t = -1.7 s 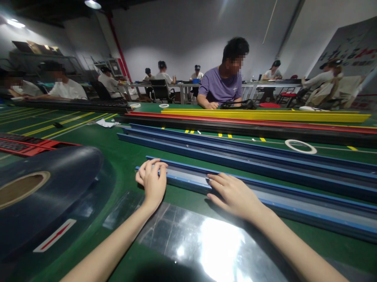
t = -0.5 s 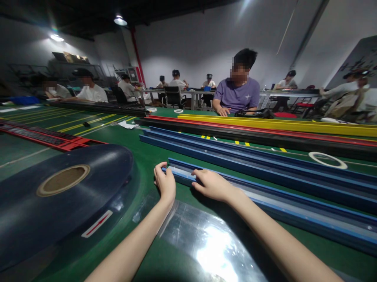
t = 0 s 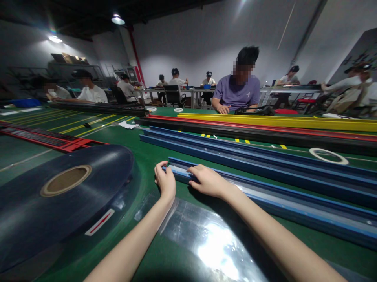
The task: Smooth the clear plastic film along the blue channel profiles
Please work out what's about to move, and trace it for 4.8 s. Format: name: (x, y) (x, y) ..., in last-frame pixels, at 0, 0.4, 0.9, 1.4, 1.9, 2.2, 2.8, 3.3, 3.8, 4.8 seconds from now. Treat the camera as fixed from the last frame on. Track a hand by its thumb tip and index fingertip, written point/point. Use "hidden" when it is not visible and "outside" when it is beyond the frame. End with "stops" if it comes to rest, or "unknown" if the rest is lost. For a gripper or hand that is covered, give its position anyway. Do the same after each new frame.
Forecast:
blue channel profile: (283, 204) (301, 208) (301, 207) (315, 211) (304, 206) (293, 202) (275, 193) (268, 188) (267, 185) (263, 176)
left hand: (167, 169)/(167, 163) (170, 168)/(172, 161) (207, 186)/(213, 179) (208, 184)/(209, 182) (279, 199)/(279, 187) (286, 194)/(276, 181) (236, 173)/(233, 167) (210, 164)/(209, 159) (213, 162)/(213, 153) (214, 155)/(214, 149)
right hand: (191, 181)/(189, 175) (248, 190)/(241, 186) (356, 229)/(345, 205) (352, 227)/(344, 203) (320, 215)/(318, 193) (300, 208)/(300, 187) (279, 206)/(279, 183) (340, 226)/(332, 197) (335, 217)/(326, 192) (320, 202)/(316, 179)

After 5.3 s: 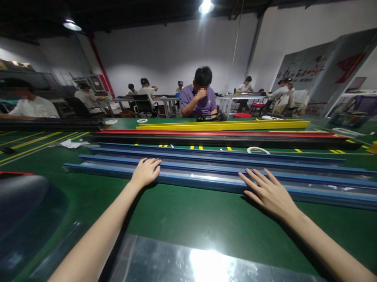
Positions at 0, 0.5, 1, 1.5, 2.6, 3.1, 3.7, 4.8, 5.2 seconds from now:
blue channel profile: (203, 155) (203, 155) (203, 155) (211, 155) (215, 151) (221, 153) (249, 222) (243, 218) (233, 217)
left hand: (159, 166)/(162, 162) (159, 167)/(162, 162) (174, 162)/(176, 153) (204, 156)/(201, 149) (206, 154)/(199, 142) (220, 162)/(212, 137) (259, 237)/(230, 188) (226, 215)/(210, 184) (209, 212)/(199, 183)
right hand: (246, 191)/(240, 174) (248, 186)/(245, 169) (244, 164)/(243, 158) (230, 158)/(231, 155) (229, 155)/(234, 144) (266, 165)/(274, 144) (323, 240)/(338, 215) (269, 219)/(286, 210) (250, 218)/(265, 209)

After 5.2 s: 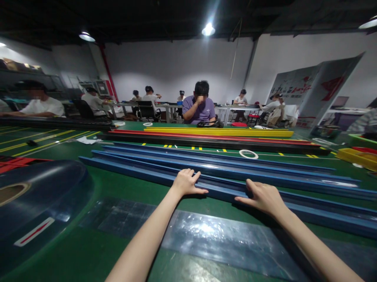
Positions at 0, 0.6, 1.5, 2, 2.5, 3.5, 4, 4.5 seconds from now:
blue channel profile: (224, 190) (194, 183) (154, 175) (142, 171) (136, 170) (130, 168) (134, 168) (135, 168)
left hand: (207, 193)/(200, 174) (172, 184)/(171, 168) (147, 179)/(145, 163) (188, 191)/(191, 173) (183, 188)/(187, 173) (196, 199)/(198, 193) (212, 196)/(211, 180) (212, 196)/(211, 181)
right hand: (237, 197)/(249, 192) (229, 197)/(231, 180) (218, 193)/(225, 179) (191, 190)/(202, 179) (210, 194)/(215, 178) (257, 193)/(253, 198) (246, 195)/(248, 199) (245, 196)/(247, 199)

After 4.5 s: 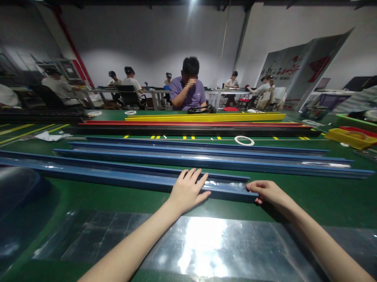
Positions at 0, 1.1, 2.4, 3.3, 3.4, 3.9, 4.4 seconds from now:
left hand: (209, 192)/(208, 175) (210, 192)/(208, 175) (209, 191)/(208, 175) (209, 192)/(207, 176) (209, 192)/(207, 175) (213, 196)/(204, 191) (191, 244)/(189, 216)

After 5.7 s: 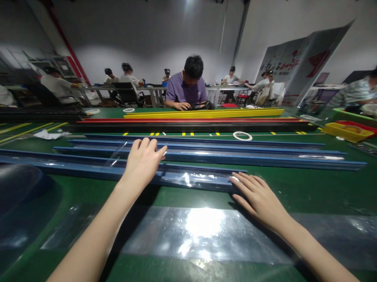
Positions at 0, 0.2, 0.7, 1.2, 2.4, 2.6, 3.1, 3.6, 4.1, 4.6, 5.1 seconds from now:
clear plastic film strip: (200, 174) (201, 172) (212, 177) (209, 175) (210, 173) (208, 171) (207, 167) stops
left hand: (163, 155)/(166, 149) (169, 160)/(175, 150) (207, 195)/(209, 180) (202, 181)/(194, 172) (196, 187)/(197, 182) (192, 181)/(194, 180) (191, 177)/(189, 171) (202, 188)/(205, 177) (202, 190)/(209, 178) (200, 187)/(206, 176) (196, 184)/(201, 173)
right hand: (235, 196)/(229, 179) (231, 197)/(226, 177) (236, 193)/(233, 176) (232, 201)/(227, 180) (242, 190)/(241, 181) (243, 187)/(243, 181) (245, 181)/(247, 177) (244, 186)/(238, 176) (240, 194)/(230, 184) (239, 195)/(230, 184) (241, 191)/(234, 180)

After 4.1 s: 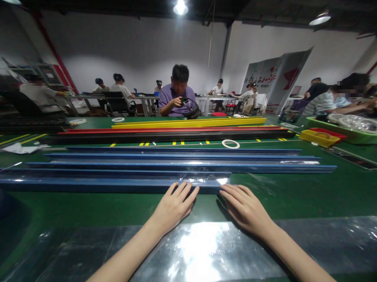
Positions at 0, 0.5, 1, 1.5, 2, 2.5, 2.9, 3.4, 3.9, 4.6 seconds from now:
left hand: (192, 202)/(199, 189) (189, 199)/(196, 187) (186, 196)/(191, 184) (182, 194)/(187, 181) (182, 194)/(189, 182) (182, 195)/(188, 183) (182, 194)/(187, 184) (180, 192)/(185, 183) (179, 192)/(185, 181) (182, 193)/(187, 183)
right hand: (229, 204)/(219, 194) (229, 205)/(219, 194) (230, 201)/(223, 190) (235, 198)/(227, 188) (232, 199)/(226, 188) (229, 203)/(221, 190) (231, 200)/(225, 188) (232, 196)/(226, 184) (224, 199)/(218, 184) (260, 187)/(249, 183)

